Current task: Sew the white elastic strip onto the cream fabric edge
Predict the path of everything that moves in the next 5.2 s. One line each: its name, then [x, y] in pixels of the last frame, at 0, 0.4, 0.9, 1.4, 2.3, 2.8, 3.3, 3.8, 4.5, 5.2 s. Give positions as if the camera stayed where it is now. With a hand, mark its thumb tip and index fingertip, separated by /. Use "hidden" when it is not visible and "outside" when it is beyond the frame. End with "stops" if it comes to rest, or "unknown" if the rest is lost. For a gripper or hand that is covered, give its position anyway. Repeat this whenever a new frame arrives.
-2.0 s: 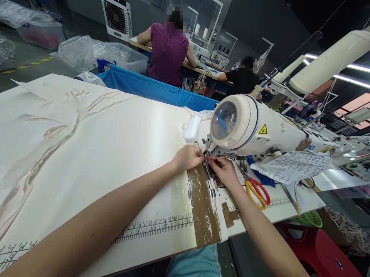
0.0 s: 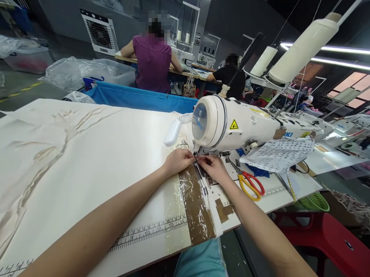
left hand: [194, 158]/[194, 162] [193, 159]/[193, 162] [194, 158]/[193, 162] [194, 159]/[193, 162] [192, 159]/[193, 162] [193, 159]/[193, 161] [198, 160]/[193, 162] [200, 161]/[192, 163] [202, 162]/[193, 163] [197, 160]/[195, 164]
right hand: [199, 160]/[195, 159] [198, 160]/[195, 159] [198, 160]/[195, 159] [198, 159]/[195, 159] [203, 157]/[204, 161] [199, 159]/[197, 159] stops

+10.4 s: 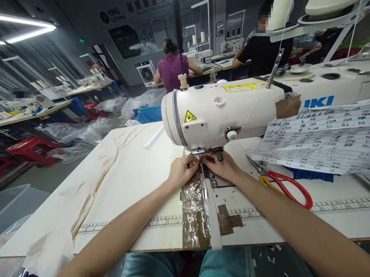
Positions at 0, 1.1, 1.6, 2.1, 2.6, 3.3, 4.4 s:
left hand: [197, 161]/[197, 166] [200, 161]/[190, 169] [199, 161]/[198, 166] stops

